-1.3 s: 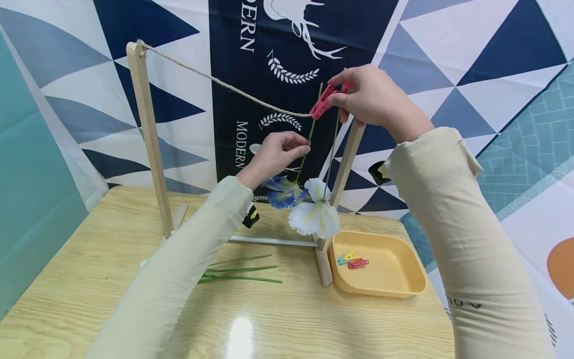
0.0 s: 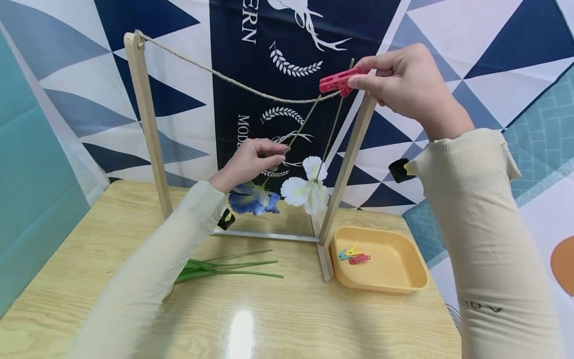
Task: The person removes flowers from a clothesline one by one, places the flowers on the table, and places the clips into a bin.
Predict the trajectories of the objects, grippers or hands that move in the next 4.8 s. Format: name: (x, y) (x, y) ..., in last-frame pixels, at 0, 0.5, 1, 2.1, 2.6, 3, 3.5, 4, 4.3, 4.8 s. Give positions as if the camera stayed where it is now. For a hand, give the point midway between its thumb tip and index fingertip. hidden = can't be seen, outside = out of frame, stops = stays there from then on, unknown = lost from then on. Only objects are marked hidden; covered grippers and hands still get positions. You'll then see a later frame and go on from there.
blue iris flower: (255, 198) (219, 221) (195, 246) (192, 228) (192, 225) (199, 232) stops
red clothespin: (337, 81) (367, 114) (376, 201) (352, 263) (350, 265) (351, 271) stops
left hand: (296, 154) (272, 186) (259, 226) (251, 258) (250, 257) (251, 255) (251, 245) (267, 213) (283, 189) (315, 156)
right hand: (359, 78) (391, 114) (395, 200) (363, 264) (362, 266) (363, 261) (381, 220) (397, 171) (401, 134) (388, 66)

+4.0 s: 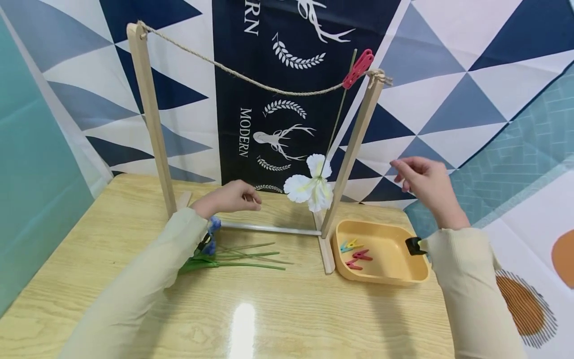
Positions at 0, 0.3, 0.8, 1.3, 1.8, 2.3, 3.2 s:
white iris flower: (312, 183) (312, 183) (312, 183) (312, 183) (314, 184) (308, 187) (253, 202)
red clothespin: (358, 69) (358, 69) (358, 69) (357, 71) (356, 73) (358, 74) (398, 42)
left hand: (269, 207) (286, 184) (318, 150) (336, 141) (346, 135) (343, 138) (304, 150)
right hand: (401, 165) (405, 128) (393, 57) (375, 51) (374, 59) (375, 62) (427, 34)

